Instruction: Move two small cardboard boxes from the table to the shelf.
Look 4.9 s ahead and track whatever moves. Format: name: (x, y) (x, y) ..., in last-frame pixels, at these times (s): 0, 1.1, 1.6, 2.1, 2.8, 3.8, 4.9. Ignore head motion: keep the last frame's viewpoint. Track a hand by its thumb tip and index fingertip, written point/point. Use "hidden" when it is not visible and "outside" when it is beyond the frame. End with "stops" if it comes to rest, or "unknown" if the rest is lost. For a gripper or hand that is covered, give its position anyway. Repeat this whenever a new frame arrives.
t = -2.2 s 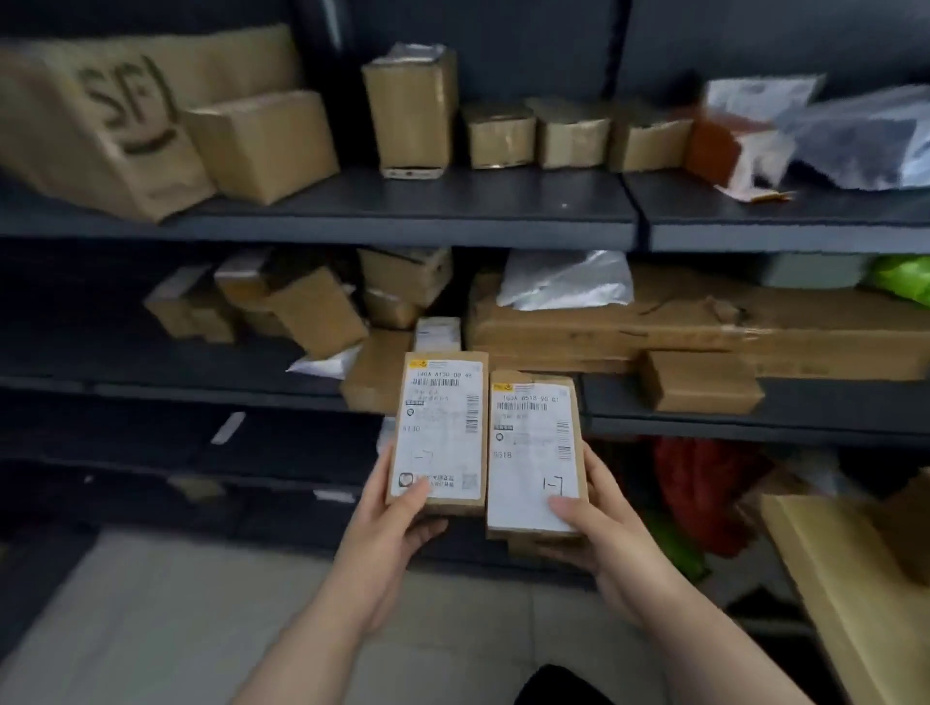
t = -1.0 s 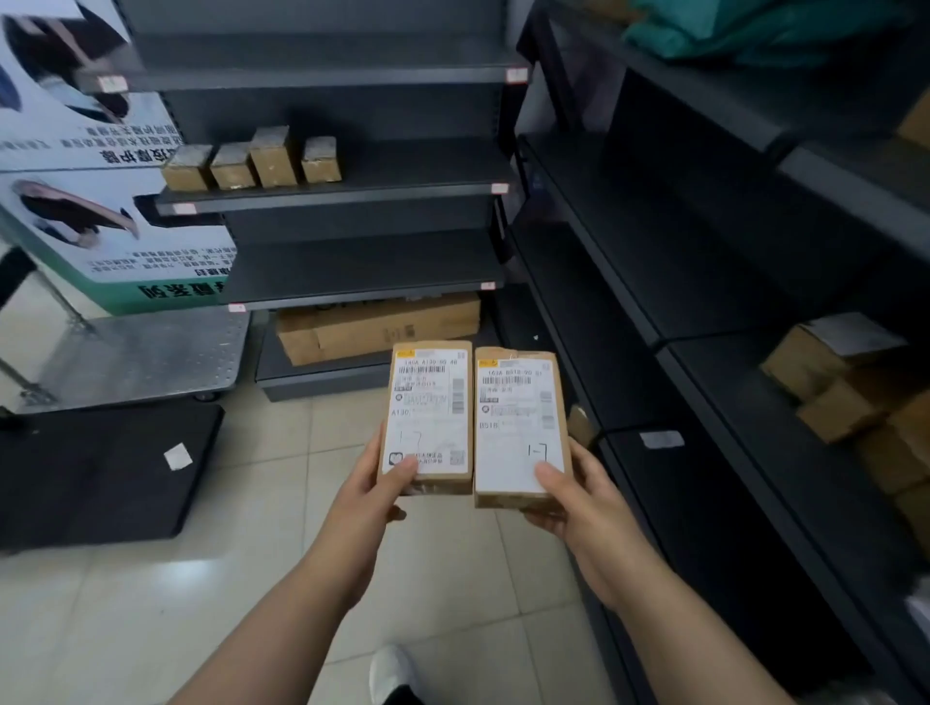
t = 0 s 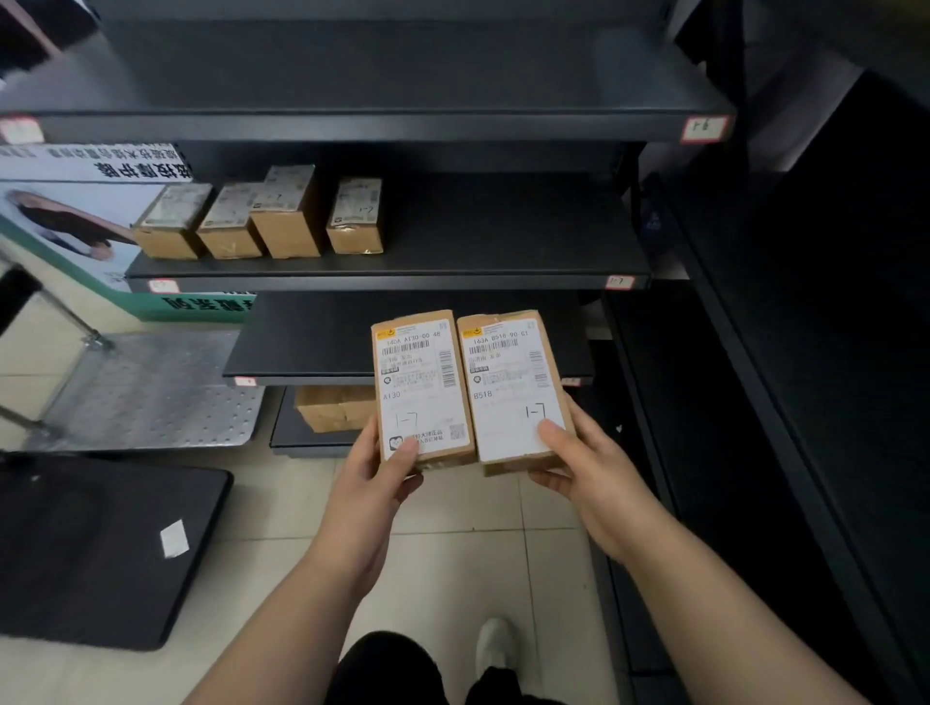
small cardboard box with faint 1-7 label: (421, 390) (417, 227) (418, 223) (419, 208) (419, 207) hidden hidden
small cardboard box with bold 1-7 label: (513, 390) (470, 217) (466, 202) (474, 209) (471, 199) hidden hidden
left hand: (417, 442)/(411, 401) (409, 243)/(398, 251) (419, 313)/(423, 264) (427, 258)/(427, 218) (457, 251)/(465, 204) outside unknown
right hand: (538, 424)/(546, 383) (495, 239)/(493, 242) (463, 264)/(483, 237) (462, 248)/(477, 218) (482, 268)/(507, 239) outside unknown

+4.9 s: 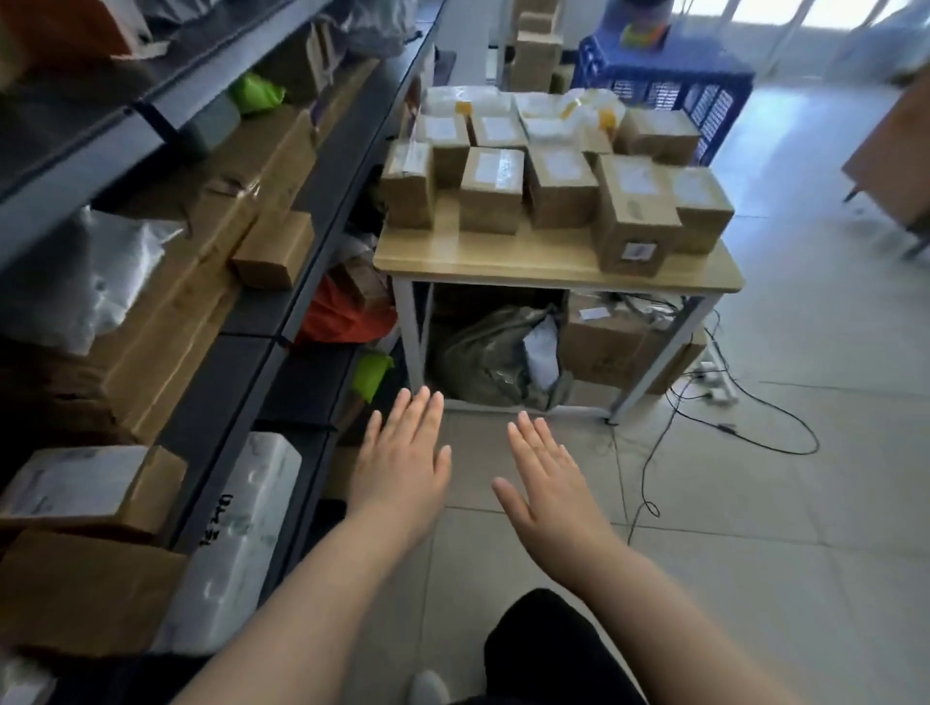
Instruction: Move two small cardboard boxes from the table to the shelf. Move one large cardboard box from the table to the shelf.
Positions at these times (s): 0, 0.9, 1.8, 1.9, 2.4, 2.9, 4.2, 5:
large cardboard box with 1-6 label and scribble: (493, 189) (493, 189) (493, 189) (493, 185) (499, 203) (511, 230) (436, 189) hidden
left hand: (446, 434)/(434, 378) (574, 241)/(565, 211) (482, 178)/(476, 162) (482, 181)/(476, 169) (493, 204)/(483, 192) (504, 239)/(493, 221) (482, 223)/(420, 211) unknown
right hand: (495, 470)/(511, 412) (629, 246)/(640, 224) (502, 175)/(511, 162) (500, 181)/(509, 169) (518, 205)/(518, 191) (537, 243)/(532, 224) (521, 184)/(478, 172) unknown

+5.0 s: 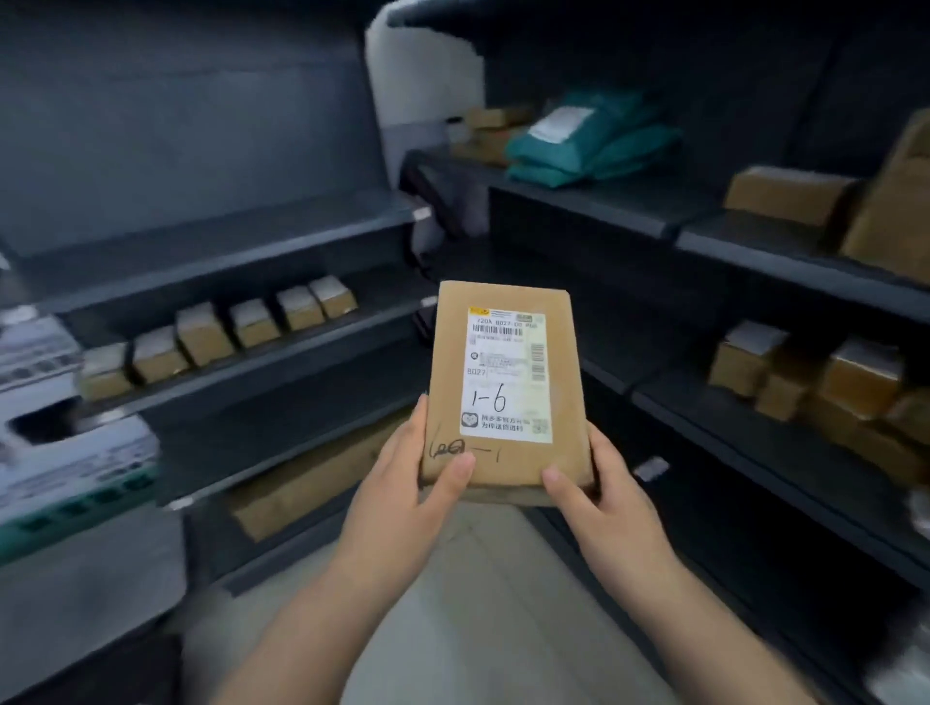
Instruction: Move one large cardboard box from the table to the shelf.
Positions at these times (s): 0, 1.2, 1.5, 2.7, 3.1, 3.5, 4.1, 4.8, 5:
large cardboard box with 1-6 label and scribble: (507, 390) (91, 261) (4, 229) (9, 221) (12, 225) (1, 216) hidden hidden hidden
left hand: (470, 449)/(442, 382) (82, 296)/(51, 281) outside outside (18, 261)/(1, 230) (32, 244)/(22, 211) (285, 280)/(303, 242) (658, 527)/(728, 489) (767, 543)/(851, 511)
right hand: (549, 468)/(567, 407) (152, 296)/(162, 261) (62, 257)/(82, 229) (59, 237)/(62, 199) (59, 258)/(47, 220) (55, 244)/(66, 208) (284, 277)/(319, 241) (670, 555)/(785, 549) (778, 562)/(923, 580)

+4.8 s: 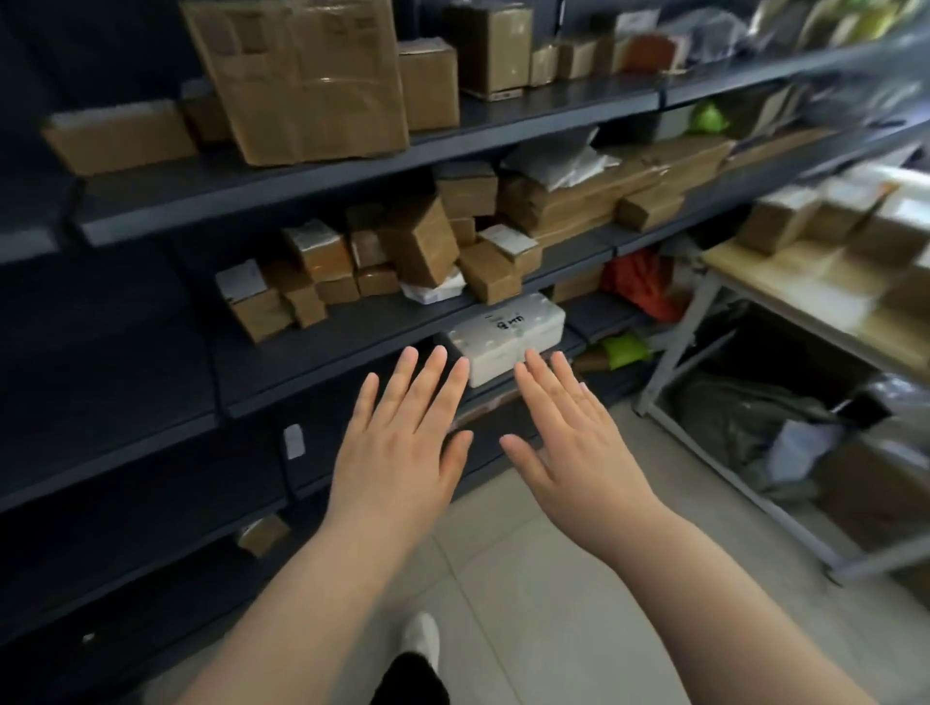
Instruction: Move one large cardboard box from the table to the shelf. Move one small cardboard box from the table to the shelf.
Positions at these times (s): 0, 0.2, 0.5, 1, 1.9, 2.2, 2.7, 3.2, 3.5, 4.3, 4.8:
narrow taped cardboard box with blue-cornered 1-6 label: (779, 218) (779, 218) (779, 218) (779, 218) (779, 218) (779, 218) (779, 218) (789, 210) (812, 190) (731, 185) (532, 308)
left hand: (462, 431)/(451, 361) (474, 365)/(470, 307) (523, 296)/(529, 250) (676, 254)/(688, 220) (835, 184)/(845, 150) (814, 170)/(823, 145) (779, 192)/(771, 183) (796, 188)/(790, 188) (823, 171)/(808, 160) (775, 177)/(760, 154) (604, 320)/(582, 304)
right hand: (498, 430)/(521, 347) (503, 363)/(528, 300) (555, 305)/(584, 265) (726, 256)/(766, 222) (862, 193)/(895, 167) (836, 172)/(863, 158) (802, 195)/(819, 190) (809, 197)/(814, 194) (844, 177)/(847, 182) (781, 185)/(784, 169) (602, 323)/(585, 286)

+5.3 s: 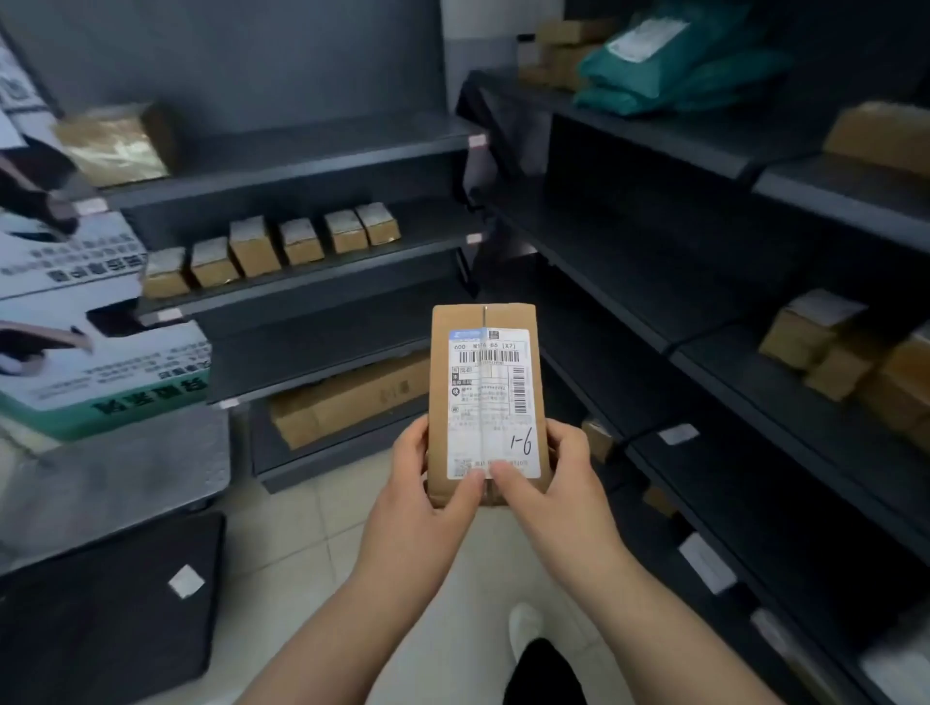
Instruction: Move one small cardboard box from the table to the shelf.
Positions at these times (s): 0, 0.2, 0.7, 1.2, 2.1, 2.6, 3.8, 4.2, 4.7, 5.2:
narrow taped cardboard box with blue-cornered 1-6 label: (488, 401) (417, 356) (344, 204) (207, 145) (171, 85) (158, 74) (157, 93) hidden hidden hidden
left hand: (480, 468)/(443, 412) (417, 420)/(377, 371) (348, 252)/(313, 221) (209, 182)/(174, 163) (174, 115)/(158, 94) (177, 121)/(160, 89) (238, 171)/(241, 141) (345, 232)/(367, 199) (669, 545)/(766, 481) unknown
right hand: (493, 466)/(528, 418) (428, 411)/(456, 367) (364, 245)/(366, 203) (232, 184)/(235, 144) (191, 93)/(202, 82) (188, 108)/(177, 72) (237, 164)/(260, 135) (338, 223)/(379, 193) (683, 587)/(863, 600) unknown

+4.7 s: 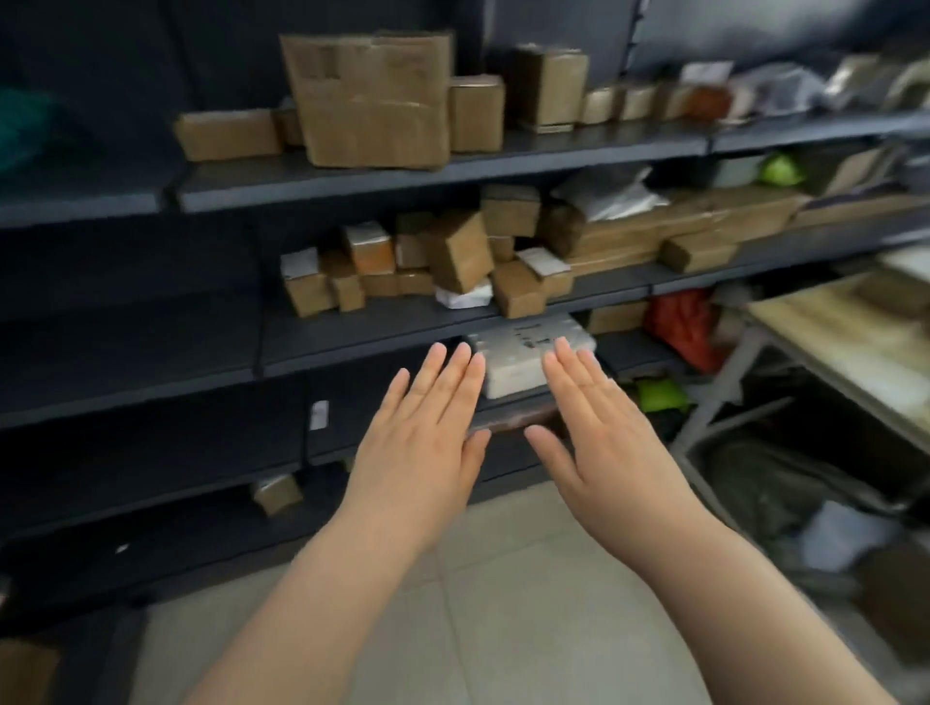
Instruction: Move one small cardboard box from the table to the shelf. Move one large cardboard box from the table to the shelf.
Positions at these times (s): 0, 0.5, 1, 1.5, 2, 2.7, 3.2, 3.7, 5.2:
large cardboard box with white 1-6 label: hidden outside outside outside outside outside outside outside (700, 260)
left hand: (494, 415)/(481, 338) (803, 411)/(813, 359) (824, 329)/(861, 286) outside outside outside outside outside (745, 302)/(693, 276)
right hand: (523, 417)/(548, 336) (877, 431)/(917, 391) (887, 335)/outside outside outside outside outside outside (773, 280)/(744, 232)

